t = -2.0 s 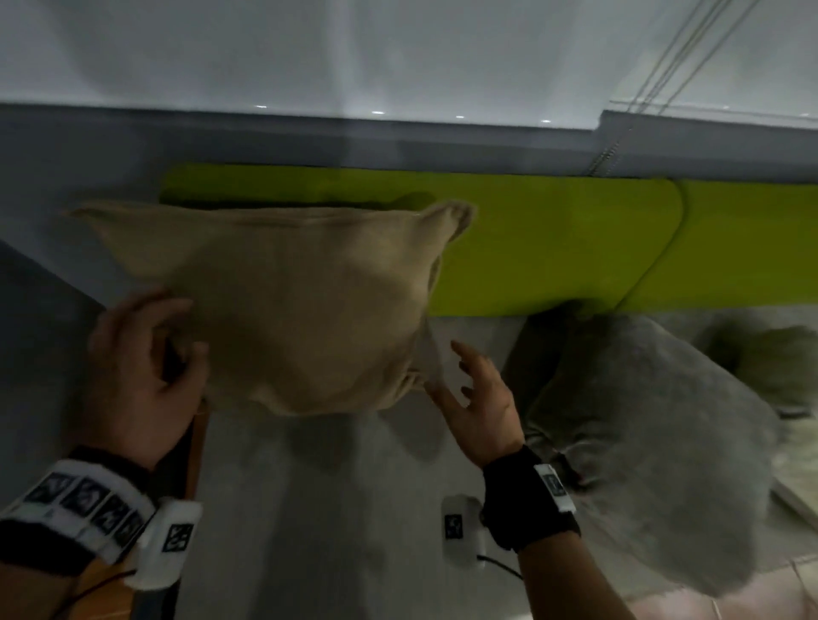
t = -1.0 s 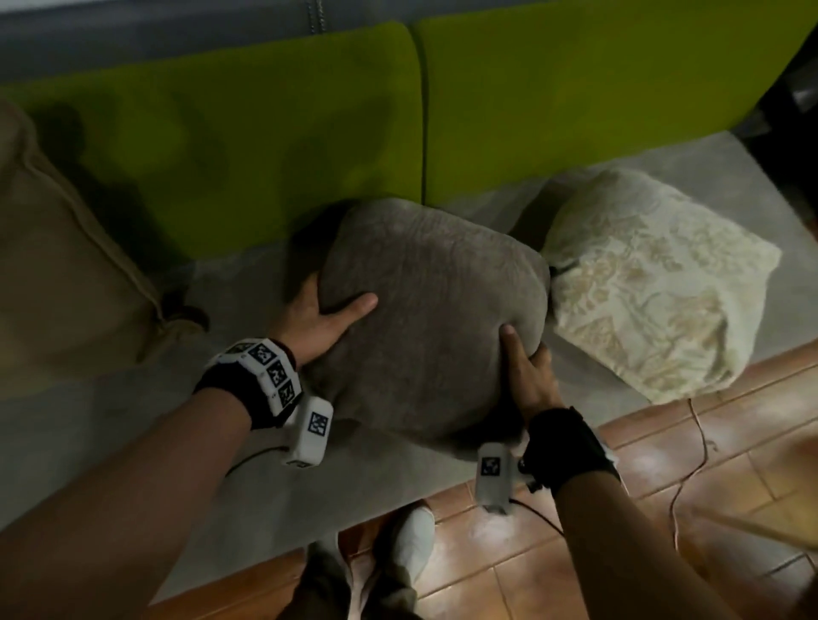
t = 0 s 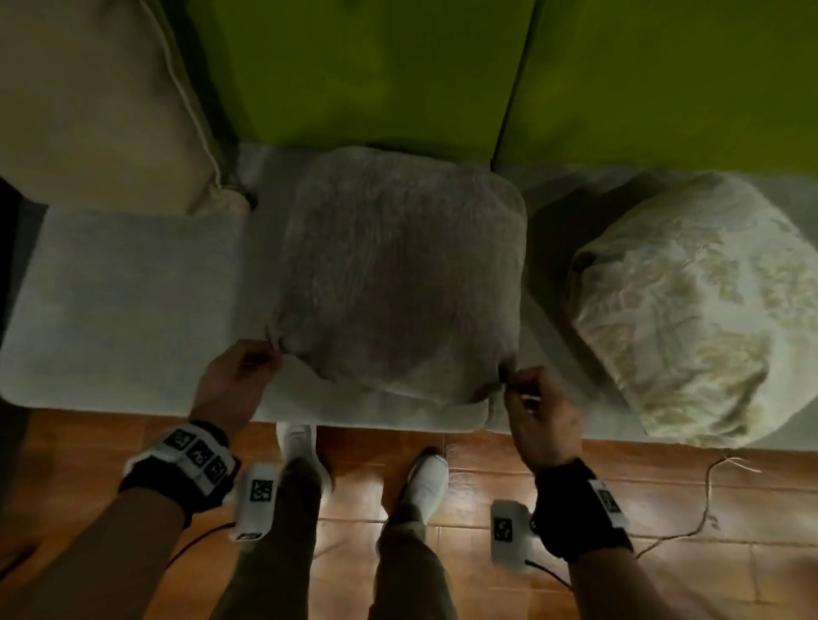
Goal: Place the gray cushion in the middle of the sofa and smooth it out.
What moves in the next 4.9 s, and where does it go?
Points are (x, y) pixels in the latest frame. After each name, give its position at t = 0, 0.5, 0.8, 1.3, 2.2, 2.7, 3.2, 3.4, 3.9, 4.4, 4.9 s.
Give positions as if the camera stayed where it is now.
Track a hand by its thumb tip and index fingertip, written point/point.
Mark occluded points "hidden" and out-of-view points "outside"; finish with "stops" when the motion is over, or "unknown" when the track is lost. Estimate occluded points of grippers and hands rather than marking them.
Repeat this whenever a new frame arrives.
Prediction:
gray velvet cushion: (403, 272) (408, 265) (403, 262) (398, 270) (397, 268) (395, 275) (391, 280) (394, 286) (416, 253) (409, 279) (404, 280)
left hand: (282, 363)/(280, 355) (308, 328)/(313, 328) (269, 345)/(269, 334) (253, 363)/(249, 361) (250, 367)/(257, 362) (248, 380)/(247, 373) (243, 392)/(244, 382) (250, 407)/(245, 397) (405, 297)/(372, 194) (408, 315)/(375, 244) (415, 311)/(376, 241)
right hand: (507, 390)/(507, 383) (513, 359)/(501, 360) (518, 355)/(519, 364) (521, 376)/(528, 393) (521, 419)/(520, 400) (525, 446)/(520, 425) (526, 423)/(519, 425) (522, 436)/(528, 422) (440, 291)/(472, 240) (428, 323)/(457, 285) (468, 388)/(496, 353)

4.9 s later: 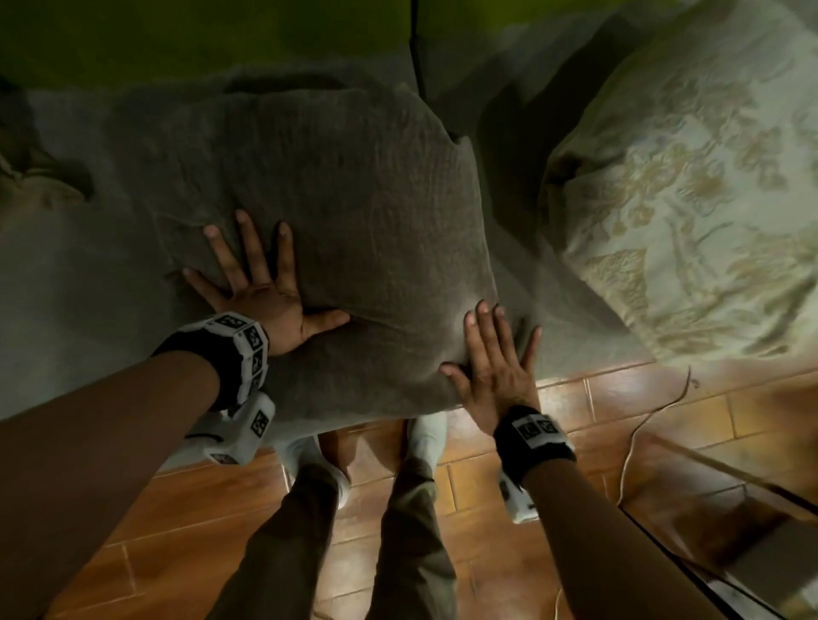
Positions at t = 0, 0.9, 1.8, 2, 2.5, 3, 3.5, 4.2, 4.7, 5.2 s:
gray velvet cushion: (332, 256) (330, 259) (287, 285) (272, 283) (312, 258) (293, 281) (317, 276) (309, 277) (320, 282) (308, 279)
left hand: (356, 301)/(274, 212) (280, 406)/(220, 370) (139, 433)/(92, 417) (294, 408)/(190, 333) (352, 388)/(277, 321) (271, 440)/(226, 367) (354, 371)/(307, 307) (207, 399)/(180, 374) (178, 432)/(175, 430) (43, 172)/(56, 176)
right hand: (448, 362)/(471, 312) (347, 335)/(354, 268) (253, 463)/(214, 391) (352, 412)/(367, 320) (377, 387)/(399, 290) (393, 454)/(418, 345) (382, 383)/(396, 297) (497, 394)/(482, 368) (513, 372)/(511, 361) (484, 102)/(476, 104)

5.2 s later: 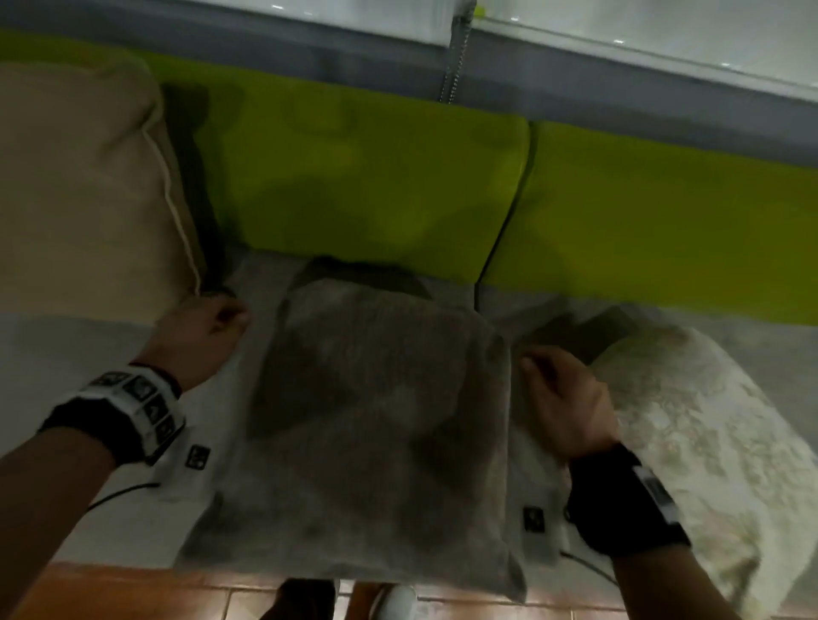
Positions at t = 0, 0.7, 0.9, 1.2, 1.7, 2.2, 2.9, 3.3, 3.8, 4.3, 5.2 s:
gray velvet cushion: (377, 435) (376, 431) (375, 432) (378, 420) (381, 416) (384, 406) (381, 410) (377, 416) (380, 402) (380, 393) (375, 414)
left hand: (246, 318)/(245, 317) (321, 329)/(310, 334) (293, 340)/(311, 335) (288, 282)/(287, 289) (335, 324)/(306, 274) (359, 433)/(357, 338) (339, 446)/(340, 355) (330, 414)/(338, 345) (368, 379)/(376, 331) (370, 361)/(378, 319) (298, 267)/(299, 280)
right hand: (524, 364)/(519, 360) (492, 374)/(478, 368) (505, 350)/(490, 348) (524, 345)/(529, 319) (457, 356)/(457, 319) (425, 388)/(438, 340) (495, 317)/(509, 289) (535, 291)/(543, 278) (405, 388)/(402, 340) (425, 368)/(431, 324) (504, 304)/(514, 296)

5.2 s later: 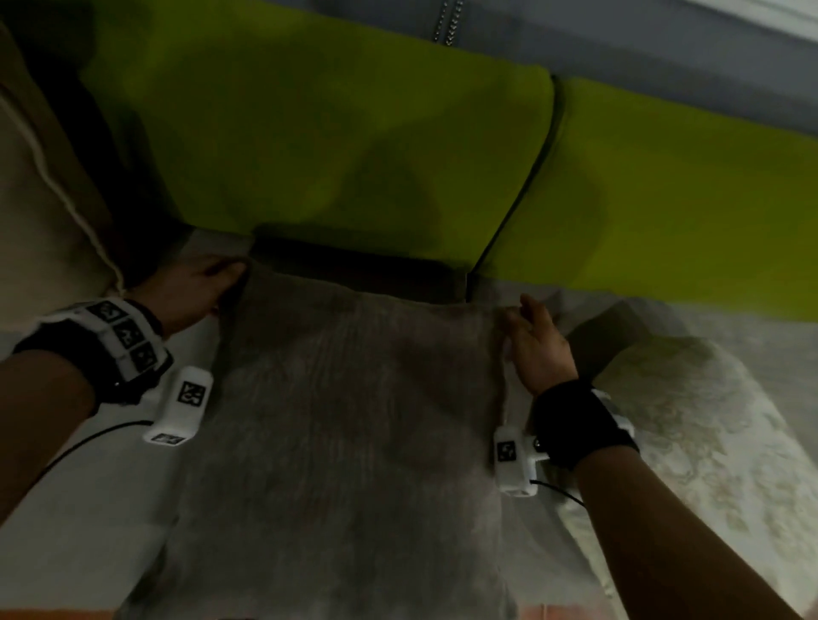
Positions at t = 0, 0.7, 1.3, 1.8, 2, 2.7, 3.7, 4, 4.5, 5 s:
gray velvet cushion: (348, 454) (353, 463) (340, 467) (313, 520) (311, 519) (349, 540) (347, 467) (347, 448) (346, 439) (363, 445)
left hand: (248, 263)/(253, 275) (234, 270)/(235, 271) (219, 301)/(211, 289) (304, 360)/(280, 357) (303, 342)/(288, 356) (322, 324)/(313, 310) (342, 430)/(357, 344) (331, 393)/(344, 324) (270, 336)/(240, 263) (334, 473)/(322, 398)
right hand: (505, 311)/(516, 298) (511, 301)/(519, 306) (429, 316)/(427, 296) (290, 349)/(307, 331) (310, 329)/(314, 332) (331, 277)/(351, 293) (416, 441)/(400, 373) (417, 407)/(421, 346) (496, 351)/(508, 309) (387, 472)/(403, 401)

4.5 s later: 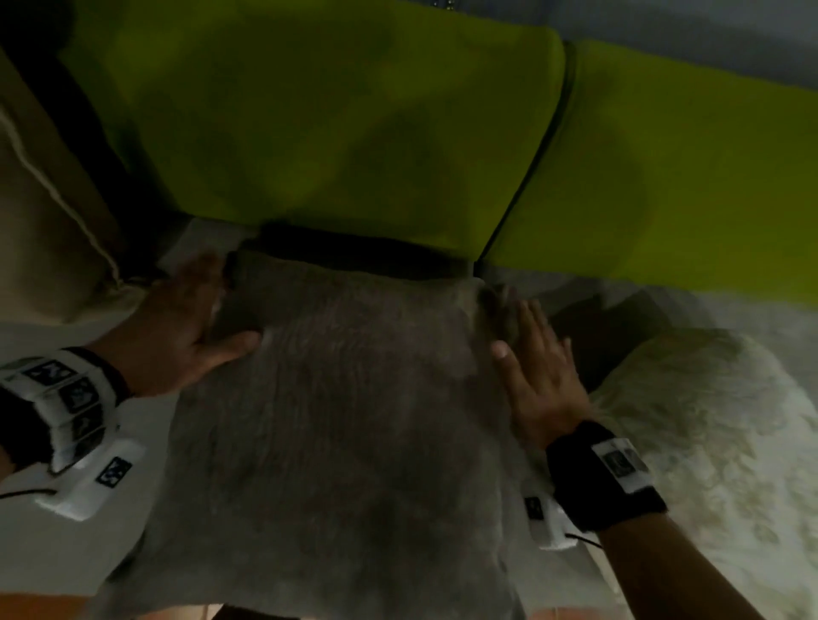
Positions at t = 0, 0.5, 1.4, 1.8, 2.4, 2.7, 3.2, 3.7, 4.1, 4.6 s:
gray velvet cushion: (339, 435) (358, 440) (338, 460) (340, 450) (326, 455) (332, 448) (343, 436) (338, 458) (374, 372) (487, 174)
left hand: (257, 327)/(230, 251) (327, 469)/(316, 391) (308, 507)/(288, 423) (318, 486)/(304, 409) (300, 548)/(284, 465) (291, 546)/(275, 468) (138, 536)/(145, 520) (107, 471)/(138, 448) (250, 347)/(228, 322) (401, 270)/(313, 131)
right hand: (497, 343)/(514, 299) (383, 468)/(401, 395) (383, 519)/(406, 455) (386, 501)/(411, 446) (394, 569)/(459, 511) (433, 571)/(483, 515) (512, 604)/(499, 612) (508, 573)/(502, 550) (566, 398)/(542, 385) (707, 270)/(726, 237)

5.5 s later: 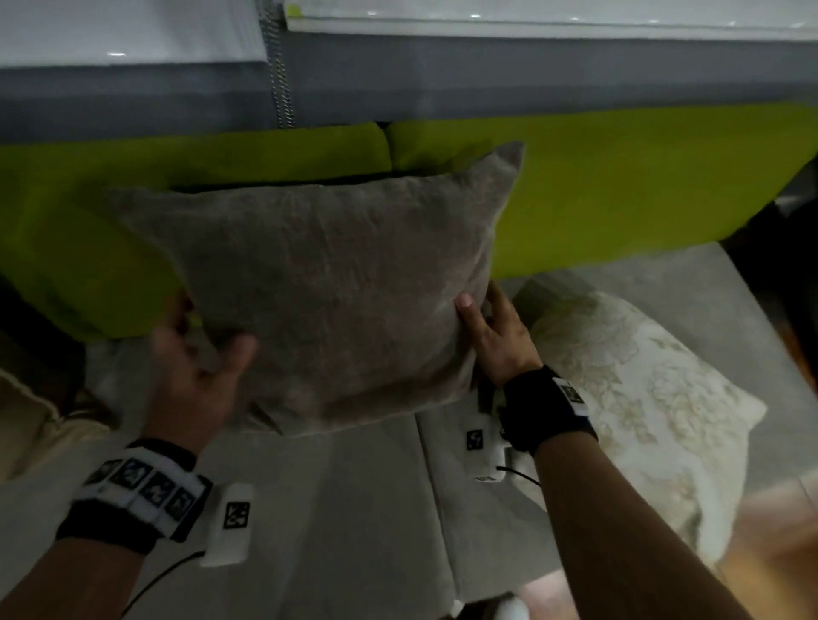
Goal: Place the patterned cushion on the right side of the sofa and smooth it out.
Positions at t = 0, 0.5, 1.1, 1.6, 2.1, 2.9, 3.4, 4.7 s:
cream floral patterned cushion: (639, 409) (639, 409) (625, 425) (687, 385) (712, 365) (684, 358) (668, 355) (675, 366)
left hand: (253, 337)/(204, 283) (517, 352)/(523, 308) (630, 353)/(545, 325) (692, 355)/(608, 341) (741, 376)/(666, 357) (676, 464)/(667, 450) (662, 460)/(635, 438) (643, 500)/(645, 490)
right hand: (459, 293)/(476, 273) (795, 406)/outside (753, 481)/(732, 477) outside/(809, 379) outside/(787, 323) (783, 432)/(784, 426) (769, 431)/(762, 420) outside

